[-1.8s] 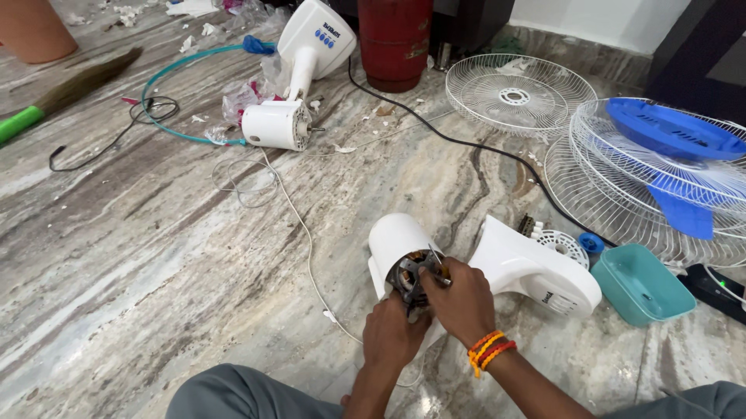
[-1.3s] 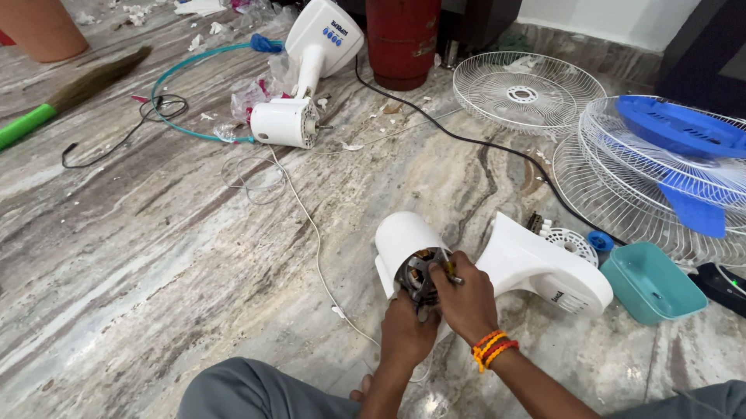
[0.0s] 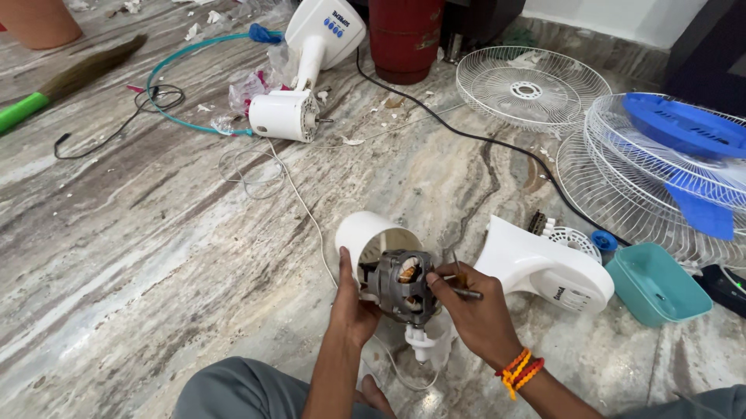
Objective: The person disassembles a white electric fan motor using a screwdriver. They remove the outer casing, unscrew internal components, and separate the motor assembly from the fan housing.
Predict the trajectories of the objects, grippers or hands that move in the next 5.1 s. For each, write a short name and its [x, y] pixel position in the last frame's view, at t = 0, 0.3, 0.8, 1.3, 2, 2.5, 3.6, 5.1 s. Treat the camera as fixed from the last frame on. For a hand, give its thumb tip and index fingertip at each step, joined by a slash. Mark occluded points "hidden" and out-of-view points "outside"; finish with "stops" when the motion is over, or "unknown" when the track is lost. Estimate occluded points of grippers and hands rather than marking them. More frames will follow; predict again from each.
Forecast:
white cylindrical motor cover: [371, 242] [360, 248] [339, 248] [349, 240] [367, 232] [378, 216] [428, 158] [428, 158]
metal fan motor with black gearbox: [402, 283] [414, 282] [452, 280] [459, 285] [454, 281] [454, 281] [454, 287] [418, 284]
yellow-handled screwdriver: [459, 276] [484, 278] [534, 284] [533, 296] [525, 288] [525, 291] [520, 297] [473, 326]
left hand: [340, 250]/[376, 259] [328, 254]/[358, 258] [309, 256]/[329, 264] [311, 257]/[344, 257] [323, 253]/[355, 263] [338, 230]/[365, 244] [420, 264]/[430, 279] [392, 270]/[381, 277]
right hand: [432, 279]/[431, 284] [453, 278]/[448, 278] [502, 280]/[492, 281] [503, 291]/[495, 301] [500, 279]/[495, 295] [503, 282]/[495, 300] [498, 287]/[489, 305] [464, 285]/[457, 293]

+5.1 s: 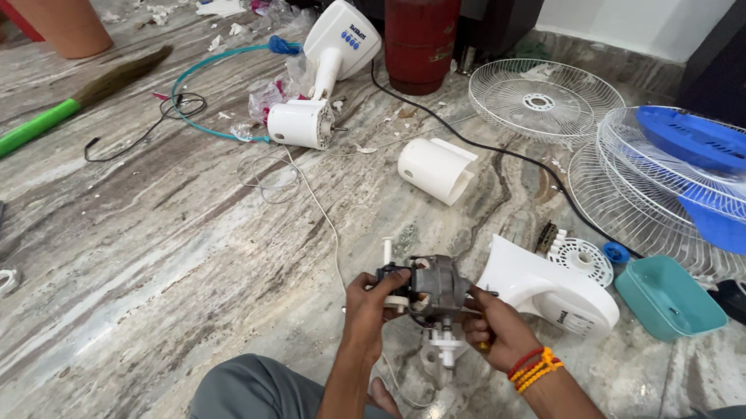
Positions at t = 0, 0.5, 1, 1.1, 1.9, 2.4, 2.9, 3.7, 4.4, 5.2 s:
metal fan motor with black gearbox: [427, 287] [387, 270] [353, 260] [349, 261] [377, 271] [408, 275] [388, 271] [410, 278] [404, 279] [391, 256]
yellow-handled screwdriver: [480, 332] [477, 307] [483, 312] [484, 311] [487, 309] [461, 310] [473, 305] [471, 295] [487, 294] [454, 246]
white plastic fan base with neck: [543, 285] [543, 285] [561, 292] [562, 293] [559, 295] [567, 295] stops
left hand: [402, 272]/[390, 280] [363, 257]/[353, 273] [332, 249]/[319, 271] [331, 249]/[316, 275] [383, 263]/[351, 281] [434, 286]/[382, 270] [406, 279]/[378, 250] [417, 310]/[401, 251] [415, 309]/[401, 252] [408, 278]/[391, 239]
right hand: [472, 290]/[465, 298] [457, 304]/[448, 300] [469, 322]/[465, 290] [468, 322]/[468, 292] [468, 317]/[470, 300] [451, 318]/[446, 299] [459, 303]/[465, 309] [465, 300]/[475, 305] [476, 302]/[472, 287] [447, 243]/[451, 250]

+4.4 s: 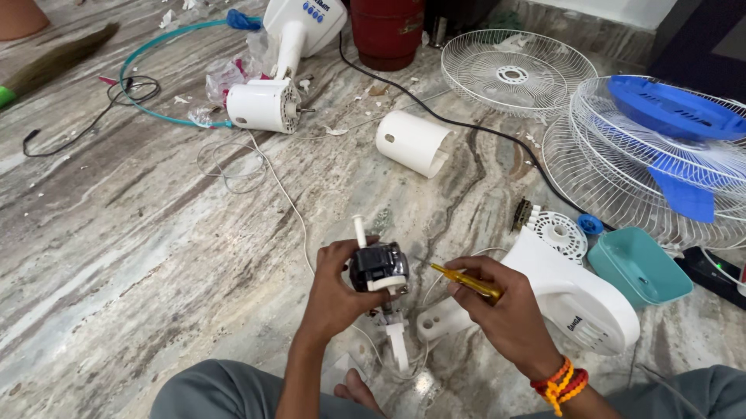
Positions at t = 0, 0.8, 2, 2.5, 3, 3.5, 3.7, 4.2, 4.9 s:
metal fan motor with black gearbox: [378, 269] [363, 246] [373, 249] [373, 249] [374, 249] [373, 249] [371, 247] stops
yellow-handled screwdriver: [464, 280] [427, 233] [420, 226] [420, 227] [421, 226] [417, 224] [411, 223] [403, 223] [396, 224]
left hand: [391, 300]/[373, 241] [382, 268]/[363, 227] [395, 271]/[373, 228] [397, 272]/[373, 228] [400, 272]/[375, 226] [399, 271]/[373, 225] [396, 270]/[371, 226] [388, 268]/[369, 228] [389, 266]/[371, 231]
right hand: [452, 290]/[448, 274] [420, 230]/[424, 236] [403, 226]/[429, 237] [399, 228]/[425, 239] [401, 221]/[423, 238] [396, 221]/[423, 234] [390, 225]/[414, 237] [387, 232]/[403, 238] [392, 216]/[394, 196]

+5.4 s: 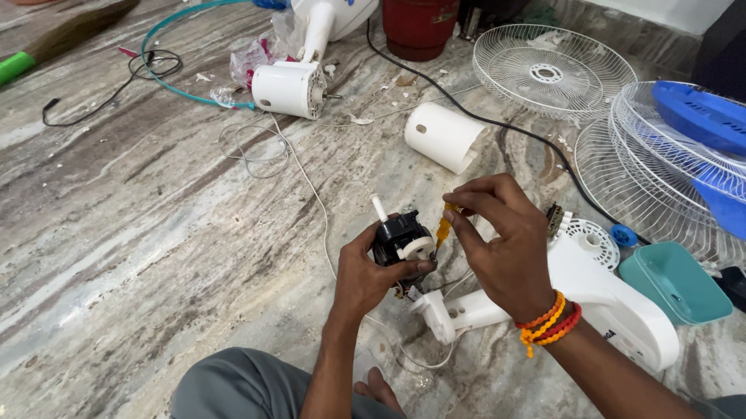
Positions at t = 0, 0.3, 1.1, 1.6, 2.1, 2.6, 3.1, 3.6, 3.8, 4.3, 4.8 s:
right hand: [448, 215]/[445, 195] [440, 221]/[445, 198] [433, 233]/[439, 201] [437, 225]/[444, 201] [446, 220]/[448, 188] [445, 219]/[445, 191] [433, 228]/[442, 197] [440, 223]/[448, 196] [447, 221]/[448, 190] [454, 220]/[453, 189] [438, 225]/[450, 195]

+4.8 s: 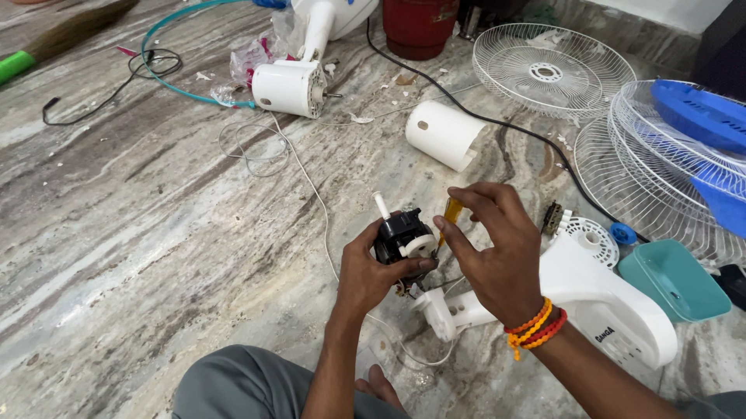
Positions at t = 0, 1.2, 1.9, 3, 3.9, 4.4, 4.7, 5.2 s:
right hand: [440, 224]/[452, 194] [454, 218]/[452, 193] [448, 222]/[450, 191] [451, 221]/[458, 194] [442, 222]/[455, 190] [449, 217]/[460, 187] [440, 220]/[456, 194] [454, 213]/[460, 190]

